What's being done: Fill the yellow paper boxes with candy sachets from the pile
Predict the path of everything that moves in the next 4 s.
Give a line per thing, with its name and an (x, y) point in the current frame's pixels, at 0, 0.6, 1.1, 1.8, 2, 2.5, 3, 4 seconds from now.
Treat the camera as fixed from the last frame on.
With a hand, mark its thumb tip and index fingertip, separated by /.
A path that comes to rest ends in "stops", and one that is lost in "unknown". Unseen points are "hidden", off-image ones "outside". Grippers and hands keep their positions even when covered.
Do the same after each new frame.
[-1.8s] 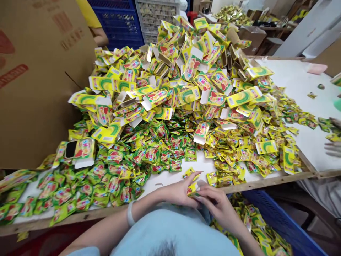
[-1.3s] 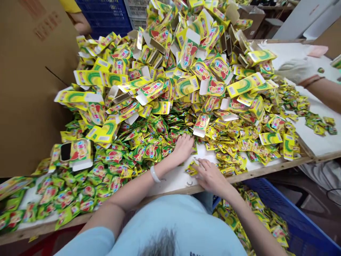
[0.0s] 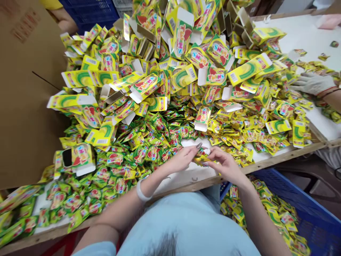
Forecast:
yellow paper box: (202, 118) (202, 118) (206, 107) (200, 153) (200, 154) (202, 170) (302, 106) hidden
bunch of candy sachets: (201, 156) (210, 147) (219, 155) (212, 151) (210, 148) hidden hidden hidden
left hand: (201, 146)/(205, 153) (210, 138)/(211, 142) (202, 119)/(208, 118) (213, 165)/(210, 159) (212, 165)/(213, 154) (209, 186)/(213, 161) (195, 120)/(195, 120) (193, 129)/(194, 134)
right hand: (206, 162)/(209, 163) (211, 149)/(211, 143) (219, 159)/(215, 157) (215, 151)/(209, 151) (212, 151)/(209, 152) (207, 182)/(203, 184) (299, 108)/(304, 108) (222, 135)/(220, 136)

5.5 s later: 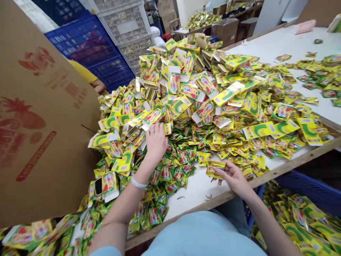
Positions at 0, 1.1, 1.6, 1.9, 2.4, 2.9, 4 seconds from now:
yellow paper box: (164, 129) (198, 172) (198, 185) (197, 188) (202, 190) hidden hidden
bunch of candy sachets: (215, 169) (208, 168) (206, 180) hidden hidden hidden hidden
left hand: (171, 139)/(168, 128) (209, 185)/(205, 174) (208, 195)/(210, 179) (207, 207)/(207, 195) (205, 200)/(204, 172) (173, 166)/(165, 157) (182, 162)/(180, 164)
right hand: (215, 170)/(216, 170) (210, 170)/(206, 171) (215, 182)/(203, 183) (208, 186)/(204, 190) (214, 186)/(211, 191) (171, 156)/(176, 151) (186, 163)/(187, 159)

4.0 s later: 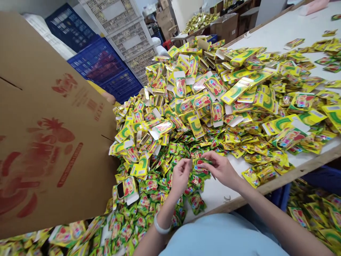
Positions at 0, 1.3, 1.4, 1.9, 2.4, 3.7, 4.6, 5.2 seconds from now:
yellow paper box: (196, 126) (206, 152) (206, 156) (206, 169) (212, 177) hidden hidden hidden
bunch of green candy sachets: (199, 164) (229, 141) (214, 146) hidden hidden hidden hidden hidden
bunch of yellow candy sachets: hidden hidden hidden hidden hidden (218, 161) (210, 155) (224, 156)
left hand: (196, 163)/(194, 164) (218, 161)/(214, 154) (222, 169)/(215, 161) (219, 183)/(214, 174) (226, 193)/(216, 187) (210, 156)/(205, 149) (209, 159)/(208, 162) (180, 131)/(181, 126)
right hand: (200, 163)/(200, 159) (228, 146)/(225, 141) (219, 148)/(215, 144) (219, 164)/(208, 166) (219, 174)/(220, 176) (219, 166)/(220, 160) (214, 156)/(215, 148) (229, 156)/(231, 156)

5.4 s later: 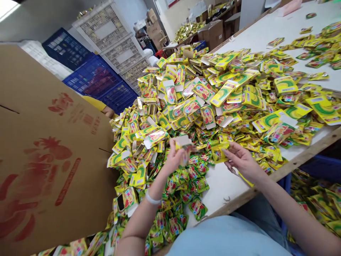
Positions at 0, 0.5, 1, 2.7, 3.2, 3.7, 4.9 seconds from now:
yellow paper box: (183, 146) (197, 171) (201, 173) (278, 82) hidden hidden hidden
bunch of yellow candy sachets: (220, 152) (203, 161) hidden hidden hidden hidden hidden
left hand: (185, 149)/(182, 142) (210, 179)/(194, 145) (214, 189)/(203, 153) unknown
right hand: (222, 152)/(224, 153) (205, 163)/(202, 164) (208, 170)/(206, 172) (266, 85)/(273, 76) (290, 78)/(296, 71) (318, 46)/(322, 42) (294, 90)/(318, 69)

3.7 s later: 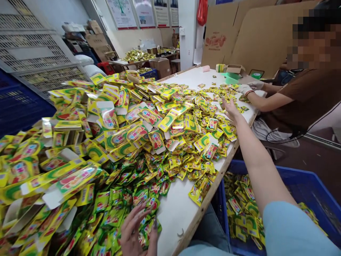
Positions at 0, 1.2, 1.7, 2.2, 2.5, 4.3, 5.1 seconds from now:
yellow paper box: (229, 131) (229, 131) (229, 131) (229, 131) (223, 129) (214, 157) (214, 157)
left hand: (150, 224)/(142, 216) (157, 221)/(150, 212) (152, 220)/(150, 212) (153, 220)/(152, 210) (158, 217)/(160, 206) (172, 227)/(174, 213) (189, 206)/(184, 190)
right hand: (220, 102)/(221, 99) (216, 124)/(223, 113) (215, 130)/(214, 126) unknown

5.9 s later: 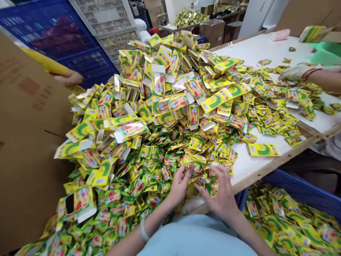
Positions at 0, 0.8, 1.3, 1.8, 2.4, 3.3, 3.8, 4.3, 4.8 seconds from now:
yellow paper box: (208, 125) (208, 141) (190, 157) (190, 187) (185, 190) (185, 197) hidden hidden hidden
bunch of candy sachets: (194, 169) (230, 164) (227, 166) (204, 162) (202, 163) hidden hidden hidden hidden
left hand: (196, 169)/(197, 172) (202, 143)/(204, 134) (205, 169)/(202, 159) (197, 205)/(205, 192) (194, 210)/(203, 194) (196, 223)/(207, 193) (173, 150)/(178, 143) (171, 161)/(172, 159) (176, 153)/(180, 155)
right hand: (200, 183)/(203, 166) (226, 166)/(224, 160) (220, 170)/(218, 167) (202, 166)/(202, 166) (199, 166)/(201, 163) (199, 193)/(193, 203) unknown

